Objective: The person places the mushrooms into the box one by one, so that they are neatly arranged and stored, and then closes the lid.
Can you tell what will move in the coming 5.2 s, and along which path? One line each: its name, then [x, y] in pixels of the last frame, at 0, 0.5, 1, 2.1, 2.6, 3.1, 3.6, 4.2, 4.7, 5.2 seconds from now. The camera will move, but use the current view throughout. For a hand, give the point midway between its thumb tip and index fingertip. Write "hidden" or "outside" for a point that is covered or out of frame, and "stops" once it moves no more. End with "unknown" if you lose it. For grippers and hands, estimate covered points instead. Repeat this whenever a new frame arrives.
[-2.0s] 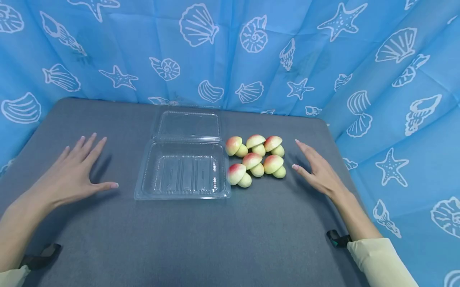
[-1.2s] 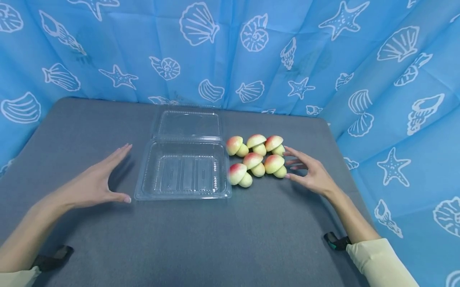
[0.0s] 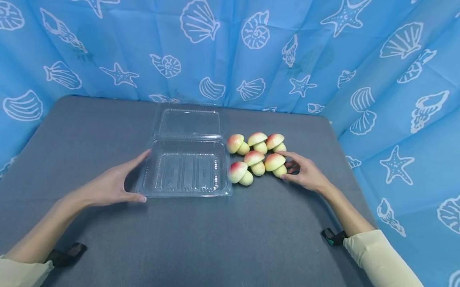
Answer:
yellow toy mushroom with red-tinted cap: [276, 164] [280, 162] [279, 156] [231, 153] [209, 152] [191, 158] [173, 167] [166, 176] stops
right hand: [283, 165] [289, 161] [288, 155] [238, 151] [216, 150] [197, 157] [179, 166] [173, 175] [173, 178] [180, 173]

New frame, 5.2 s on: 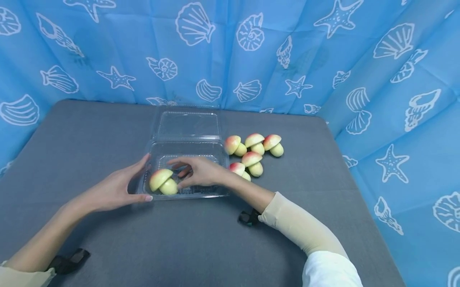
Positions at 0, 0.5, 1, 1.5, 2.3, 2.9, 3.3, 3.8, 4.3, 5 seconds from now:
yellow toy mushroom with red-tinted cap: [253, 163] [253, 163] [253, 163] [253, 163] [253, 163] [253, 163] [253, 163] [250, 162] [249, 162] [250, 154]
right hand: [177, 175] [192, 163] [208, 157] [228, 152] [253, 152] [262, 157] [263, 160] [260, 164] [259, 164] [261, 158]

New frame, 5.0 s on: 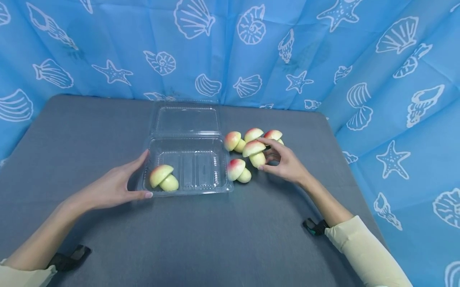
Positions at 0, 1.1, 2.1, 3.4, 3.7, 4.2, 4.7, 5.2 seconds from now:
yellow toy mushroom with red-tinted cap: [255, 153] [231, 154] [202, 161] [193, 175] [197, 177] [210, 176] stops
right hand: [262, 155] [237, 155] [208, 162] [196, 174] [197, 173] [214, 166] [228, 163] [239, 160]

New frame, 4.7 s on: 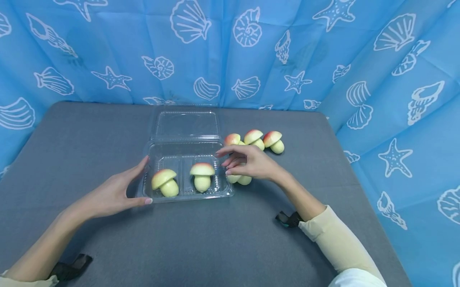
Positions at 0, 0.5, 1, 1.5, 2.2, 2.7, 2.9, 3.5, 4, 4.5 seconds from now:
yellow toy mushroom with red-tinted cap: [239, 177] [239, 177] [239, 177] [248, 169] [246, 170] [246, 161] [242, 161] [227, 165] [216, 172] [211, 174]
right hand: [226, 165] [238, 161] [250, 160] [252, 167] [250, 170] [250, 162] [248, 161] [232, 166] [220, 172] [216, 174]

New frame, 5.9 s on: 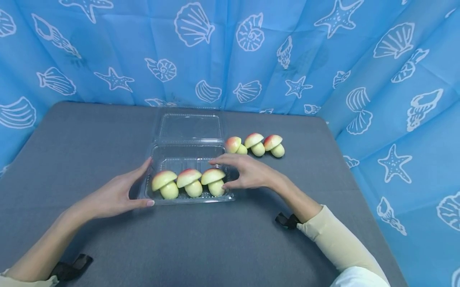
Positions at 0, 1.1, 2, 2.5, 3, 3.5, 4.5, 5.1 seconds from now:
yellow toy mushroom with red-tinted cap: [274, 145] [274, 145] [274, 145] [274, 145] [275, 144] [278, 141] [270, 129] [251, 132]
right hand: [220, 176] [257, 151] [277, 142] [280, 142] [279, 142] [283, 137] [276, 125] [254, 128]

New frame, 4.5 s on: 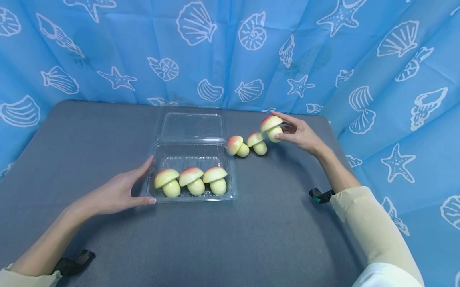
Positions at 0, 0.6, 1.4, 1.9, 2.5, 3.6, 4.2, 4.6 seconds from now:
yellow toy mushroom with red-tinted cap: [272, 128] [253, 130] [218, 140] [202, 143] [188, 148] [177, 160] stops
right hand: [278, 124] [256, 127] [222, 137] [205, 140] [192, 145] [179, 157] [186, 156] [194, 152]

